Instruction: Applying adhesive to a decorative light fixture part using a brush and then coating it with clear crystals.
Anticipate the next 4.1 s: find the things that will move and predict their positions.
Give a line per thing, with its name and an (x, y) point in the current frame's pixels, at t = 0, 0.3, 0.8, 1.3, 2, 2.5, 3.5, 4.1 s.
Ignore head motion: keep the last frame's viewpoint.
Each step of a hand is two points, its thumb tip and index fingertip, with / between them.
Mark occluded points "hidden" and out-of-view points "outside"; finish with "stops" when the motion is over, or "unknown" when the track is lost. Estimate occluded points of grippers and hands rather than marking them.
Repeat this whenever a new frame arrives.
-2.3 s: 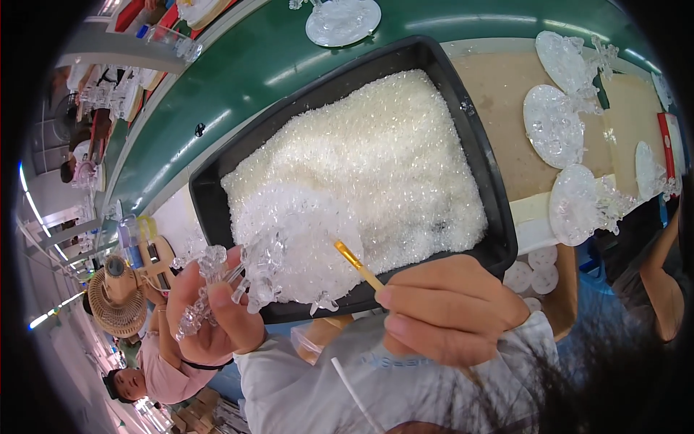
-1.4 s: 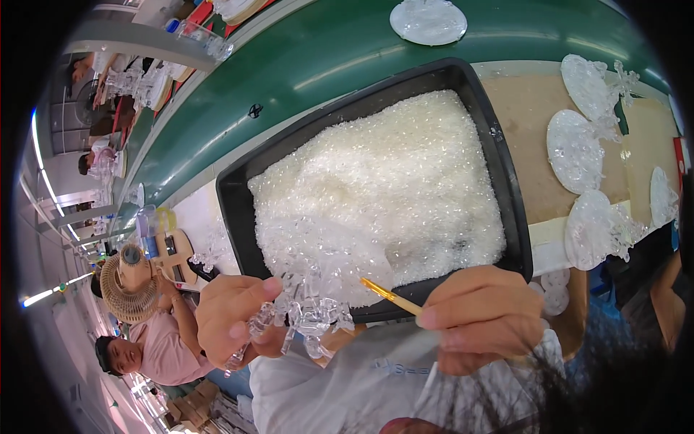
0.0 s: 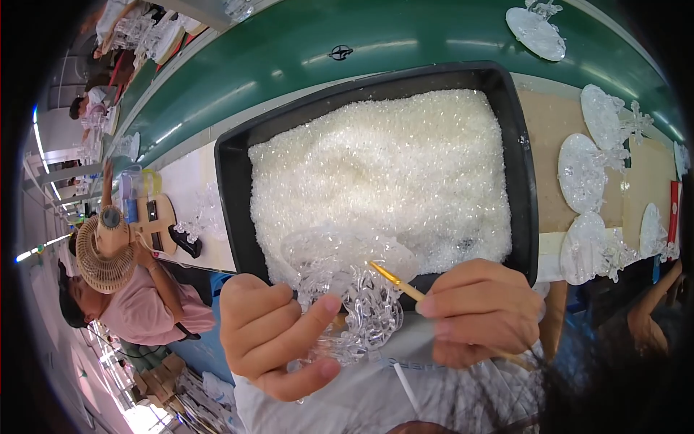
small wooden brush with gold ferrule: (423, 299) (426, 298) (429, 305) (404, 303) (621, 277) (488, 257) (287, 221) hidden
clear figurine ornament on round white base: (345, 280) (346, 282) (346, 285) (344, 288) (361, 255) (389, 9) (456, 7) (456, 7)
clear figurine ornament on round white base: (536, 30) (536, 30) (536, 30) (536, 30) (536, 30) (611, 70) (307, 214) (331, 201)
left hand: (319, 326)/(332, 361) (317, 322)/(338, 359) (323, 324)/(349, 357) (340, 333)/(362, 355) (322, 243)/(336, 229) outside (264, 220)/(256, 177) (290, 215)/(299, 174)
right hand: (422, 346)/(442, 319) (436, 331)/(443, 320) (433, 335)/(454, 328) (409, 335)/(417, 324) (668, 298)/(651, 250) (620, 49)/(621, 48) (300, 247)/(295, 229) (454, 189)/(455, 184)

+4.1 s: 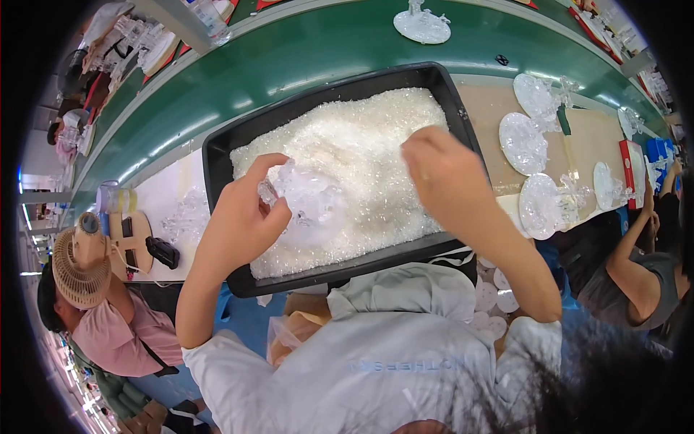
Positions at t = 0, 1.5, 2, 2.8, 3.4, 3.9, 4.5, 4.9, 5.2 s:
small wooden brush with gold ferrule: hidden (425, 225) (399, 232) (403, 238) (427, 225) (461, 186) (479, 215) hidden hidden
clear figurine ornament on round white base: (304, 203) (328, 218) (336, 229) (322, 237) (320, 211) (319, 181) (309, 192) (318, 120) (330, 131)
left hand: (273, 200)/(279, 164) (332, 224)/(303, 231) (319, 205)/(314, 181) (293, 224)/(301, 215) (295, 204)/(312, 184) (287, 180)/(266, 174) (282, 145)/(268, 159) (264, 136)/(261, 131) (273, 173)/(259, 151)
right hand: (412, 155)/(412, 152) (410, 222)/(404, 217) (388, 228)/(385, 229) (382, 242)/(377, 243) (405, 221)/(405, 221) (474, 183)/(443, 175) (456, 197)/(421, 190) (462, 149)/(432, 116) (405, 145)/(360, 121)

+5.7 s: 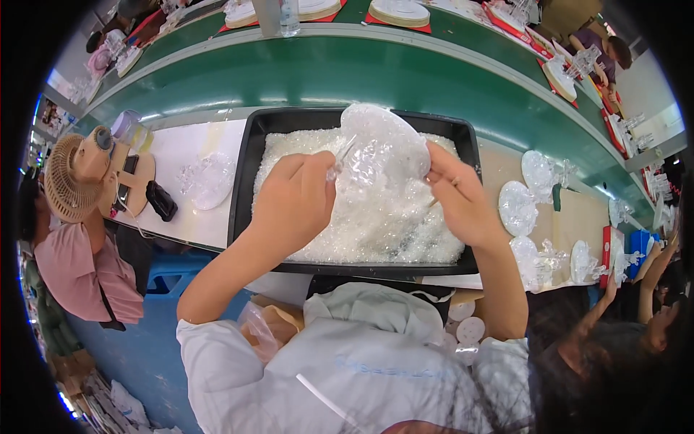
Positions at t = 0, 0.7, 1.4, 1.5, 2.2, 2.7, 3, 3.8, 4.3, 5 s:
small wooden brush with gold ferrule: hidden (454, 169) hidden hidden hidden hidden (521, 199) (468, 228) (435, 244) (414, 233)
clear figurine ornament on round white base: (377, 150) (367, 147) (367, 153) (359, 154) (356, 135) (355, 137) (369, 151) (380, 182) (382, 180) (384, 187)
left hand: (323, 182)/(320, 160) (311, 176)/(330, 179) (311, 172)/(341, 177) (308, 182)/(334, 178) (302, 160)/(298, 136) (304, 163)/(300, 136) (298, 161)/(304, 131) (363, 155)/(359, 140) (365, 168)/(363, 149) (368, 158)/(360, 150)
right hand: (437, 174)/(418, 129) (451, 167)/(445, 102) (463, 174)/(458, 105) (475, 169)/(485, 98) (470, 167)/(466, 124) (424, 203)/(410, 152) (567, 205)/(575, 162) (481, 232)/(496, 223) (429, 256)/(438, 243) (411, 255)/(421, 239)

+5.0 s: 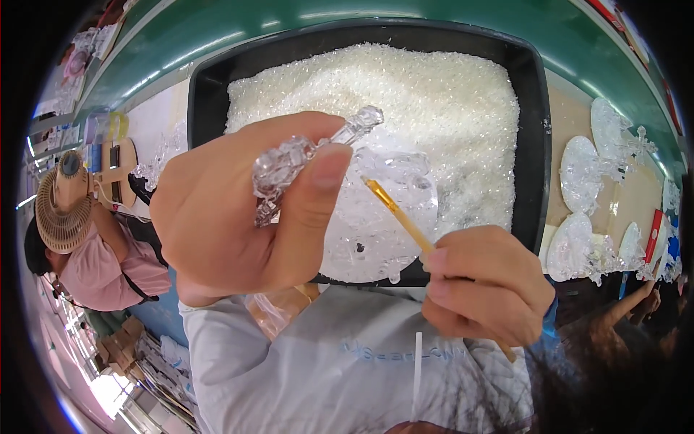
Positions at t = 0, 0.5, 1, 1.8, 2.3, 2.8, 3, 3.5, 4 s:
small wooden brush with gold ferrule: (432, 252) (440, 253) (445, 263) (454, 273) (455, 290) (455, 282) (445, 286) (435, 284) (459, 280)
left hand: (329, 144)/(320, 119) (345, 148)/(330, 122) (323, 148)/(317, 125) (328, 169)/(308, 149) (322, 172)/(291, 158) (323, 175)/(302, 149) (348, 195)/(352, 161) (337, 208)/(332, 166) (323, 205)/(323, 161)
right hand: (423, 281)/(439, 273) (426, 282)/(445, 273) (445, 285)/(468, 284) (436, 292)/(464, 287) (430, 325)/(464, 307) (449, 304)/(467, 299) (448, 298)/(457, 293) (437, 296)/(434, 289) (447, 292)/(456, 283)

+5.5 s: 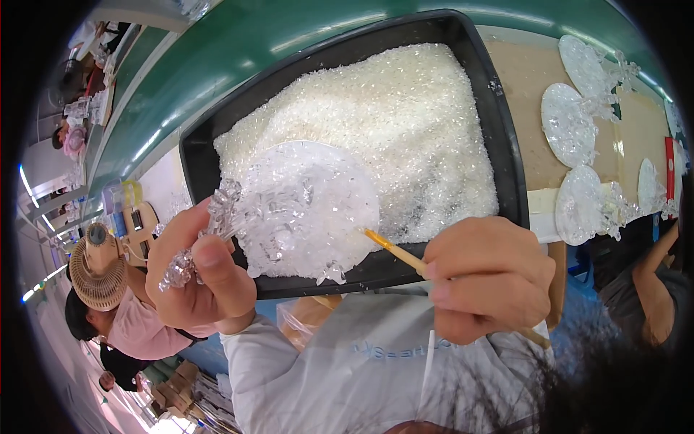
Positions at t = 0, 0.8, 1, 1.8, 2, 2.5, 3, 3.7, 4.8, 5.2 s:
small wooden brush with gold ferrule: (436, 276) (440, 266) (440, 264) (434, 264) (430, 268) (428, 265) (419, 273) (415, 284) (412, 289) (395, 281)
clear figurine ornament on round white base: (295, 212) (294, 213) (298, 213) (298, 231) (296, 235) (306, 241) (307, 248) (307, 251) stops
left hand: (197, 245)/(195, 206) (194, 269)/(194, 222) (190, 282)/(200, 233) (234, 298)/(215, 257) (237, 298)/(216, 262) (273, 319)/(243, 281) (294, 335)/(268, 301) (306, 340)/(281, 312) (309, 339)/(287, 313) (314, 337)/(292, 318)
right hand: (431, 300)/(440, 282) (436, 274)/(446, 272) (438, 277)/(454, 273) (429, 288)/(451, 289) (430, 288)/(451, 292) (424, 301)/(448, 291) (405, 313)/(421, 297) (408, 331)/(416, 317) (407, 329)/(413, 314) (403, 307)/(399, 305)

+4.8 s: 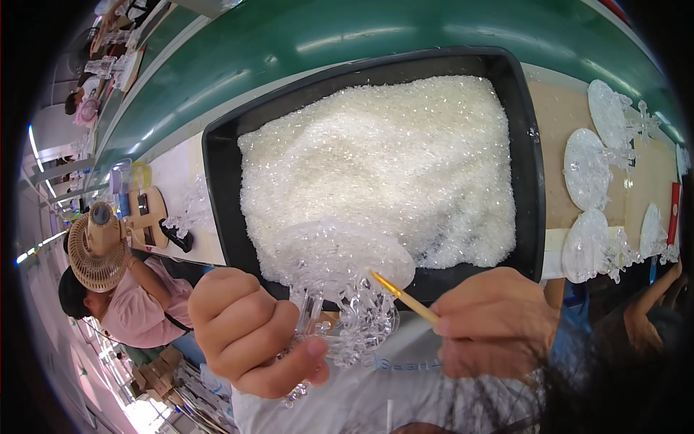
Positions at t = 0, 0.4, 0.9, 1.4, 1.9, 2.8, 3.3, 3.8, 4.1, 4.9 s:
small wooden brush with gold ferrule: (437, 321) (422, 313) (410, 314) (380, 313) (400, 318) (403, 306) (380, 331) (367, 313) (385, 326) (413, 316)
clear figurine ornament on round white base: (342, 282) (338, 279) (337, 284) (328, 289) (335, 288) (324, 233) (310, 218) (313, 229) (307, 224) (312, 210)
left hand: (334, 364)/(317, 339) (335, 359)/(320, 344) (342, 362)/(326, 343) (346, 358)/(328, 343) (353, 360)/(330, 340) (260, 202)/(252, 168) (240, 180)/(236, 158) (244, 175)/(242, 153) (239, 178)/(237, 155) (214, 182)/(211, 162)
right hand: (426, 356)/(440, 347) (426, 336)/(427, 337) (413, 349)/(409, 334) (396, 336)/(384, 330) (406, 323)/(390, 333) (402, 326)/(412, 327) (382, 347)/(380, 353) (371, 324)/(360, 330) (382, 337)/(380, 345) (401, 320)/(413, 329)

